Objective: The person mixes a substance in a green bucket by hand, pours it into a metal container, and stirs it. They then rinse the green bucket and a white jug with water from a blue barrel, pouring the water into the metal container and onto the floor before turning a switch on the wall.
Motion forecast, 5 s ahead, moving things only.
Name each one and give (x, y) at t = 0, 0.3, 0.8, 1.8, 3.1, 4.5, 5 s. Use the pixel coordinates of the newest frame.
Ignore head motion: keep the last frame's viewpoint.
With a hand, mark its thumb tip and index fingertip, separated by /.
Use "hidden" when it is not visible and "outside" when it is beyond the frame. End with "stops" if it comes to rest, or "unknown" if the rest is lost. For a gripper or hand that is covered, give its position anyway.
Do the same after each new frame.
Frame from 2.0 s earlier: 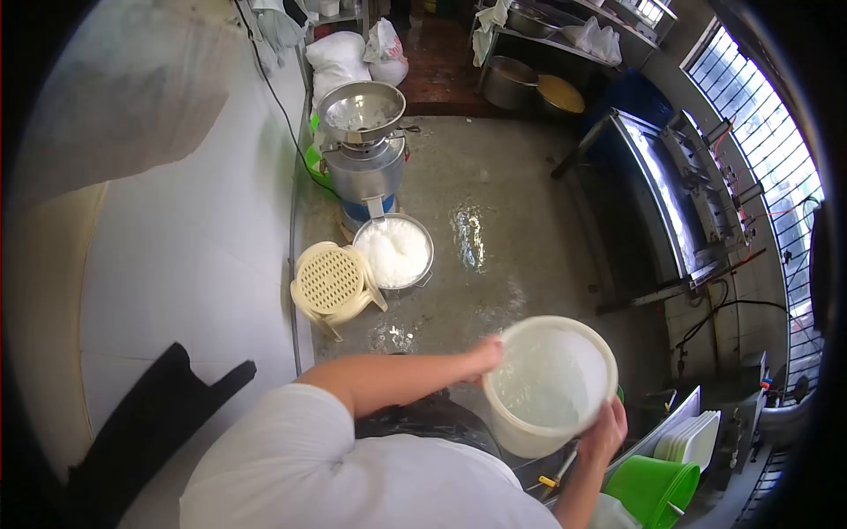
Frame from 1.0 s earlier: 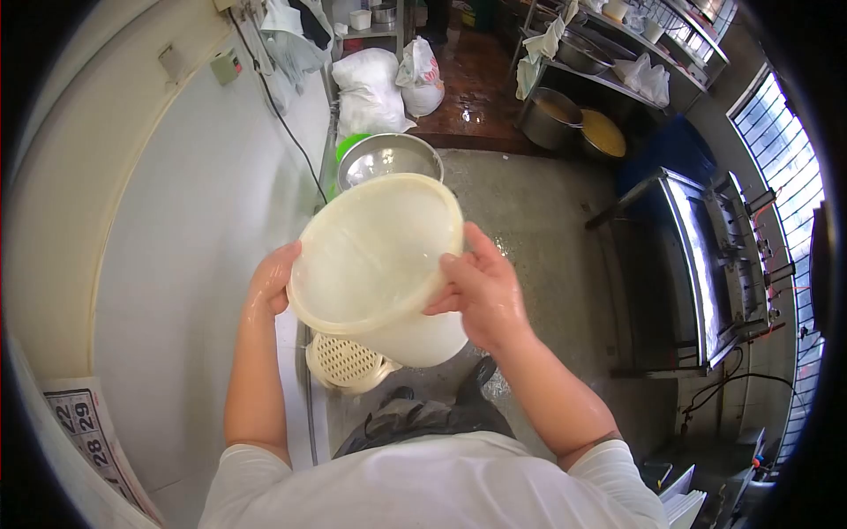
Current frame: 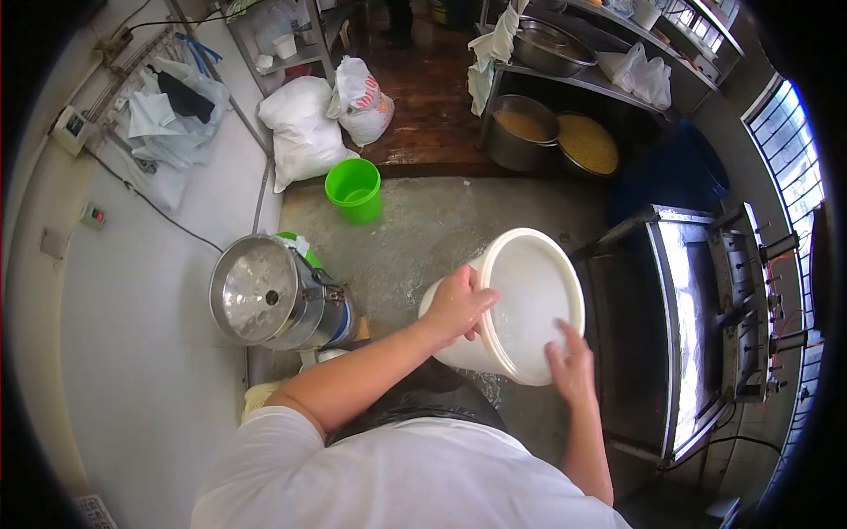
white plastic bucket: (508, 309) (433, 199) (295, 114) (300, 130) (580, 114) (719, 164) (722, 167)
left hand: (497, 289)/(481, 286) (424, 178)/(410, 181) (249, 109)/(242, 110) (241, 140)/(236, 143) (552, 99)/(553, 96) (616, 97)/(611, 96) (597, 99)/(592, 98)
right hand: (544, 343)/(563, 319) (435, 261)/(445, 250) (287, 131)/(297, 138) (327, 123)/(327, 138) (603, 133)/(598, 142) (725, 178)/(725, 184) (724, 185)/(724, 189)

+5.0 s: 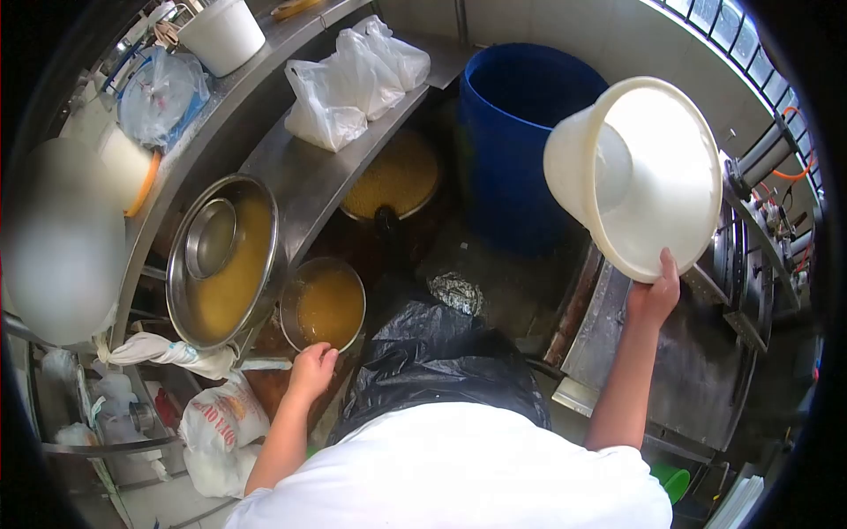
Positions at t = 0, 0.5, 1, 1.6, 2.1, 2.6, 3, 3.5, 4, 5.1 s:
white plastic bucket: (635, 176) (623, 73) (523, 100) (549, 125) (518, 135) (530, 96) (480, 36) (308, 346) (286, 505) outside
left hand: (335, 349)/(330, 344) (364, 322)/(360, 317) (366, 214)/(362, 213) (381, 175)/(372, 183) (407, 149)/(391, 154) (427, 136)/(417, 140) (429, 80)/(449, 92) (268, 398)/(281, 400) outside outside
right hand: (666, 248)/(664, 236) (662, 141)/(663, 133) (555, 91)/(561, 90) (518, 118)/(519, 117) (508, 132)/(508, 125) (559, 81)/(559, 79) outside (305, 248)/(294, 241) (261, 455)/(259, 457) outside

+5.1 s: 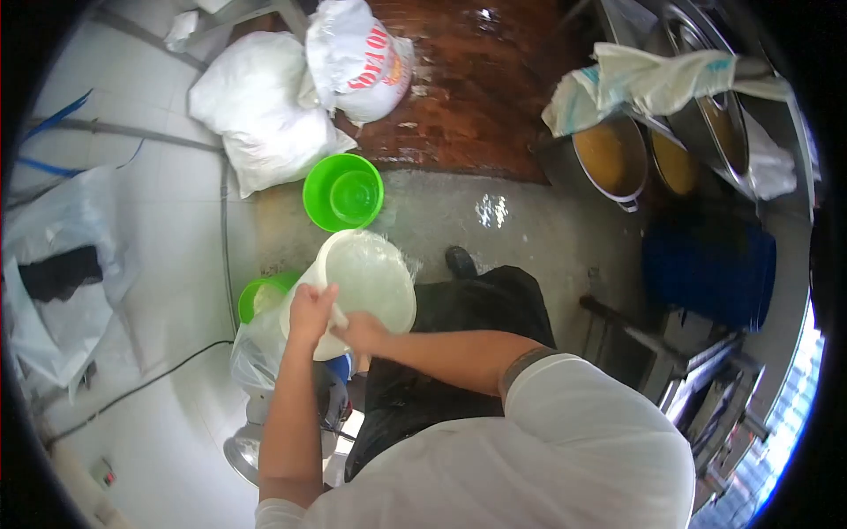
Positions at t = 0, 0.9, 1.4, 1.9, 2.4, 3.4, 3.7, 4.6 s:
white plastic bucket: (352, 291) (513, 310) (401, 286) (391, 285) (595, 309) (376, 488) (388, 484) (431, 511)
left hand: (333, 286)/(319, 292) (387, 331)/(375, 311) (302, 320)/(297, 323) (407, 321)/(387, 326) (614, 502)/(656, 465) (526, 345)/(515, 328) outside/(539, 525) (528, 503)/(529, 495)
right hand: (332, 327)/(343, 325) (506, 327)/(509, 326) (408, 341)/(400, 330) (497, 297)/(490, 308) (663, 408)/(650, 396) (393, 524)/(391, 524) (391, 525)/(389, 526) outside

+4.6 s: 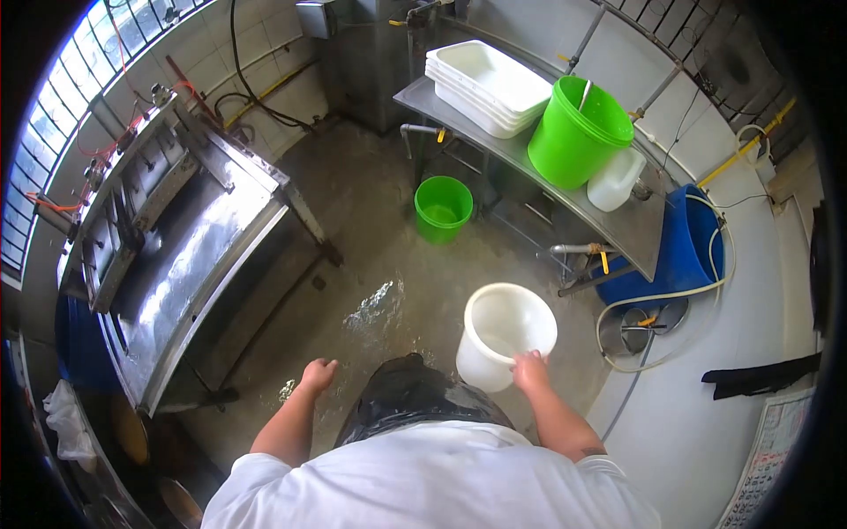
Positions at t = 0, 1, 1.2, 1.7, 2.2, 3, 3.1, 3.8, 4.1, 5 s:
white plastic bucket: (506, 336) (487, 264) stops
left hand: (337, 367)/(330, 375) (389, 421)/(389, 423) (397, 414)/(395, 417) (400, 458)/(405, 468) (320, 453)/(326, 453) (233, 479)/(225, 459) (209, 468)/(206, 457) (219, 491)/(225, 495) (255, 518)/(259, 519) outside
right hand: (514, 366)/(518, 362) (528, 310)/(535, 312) (515, 274)/(519, 275) (492, 309)/(495, 304) (340, 337)/(344, 338) (212, 482)/(243, 486) (183, 487)/(211, 489) (219, 507)/(229, 499) outside/(263, 522) outside

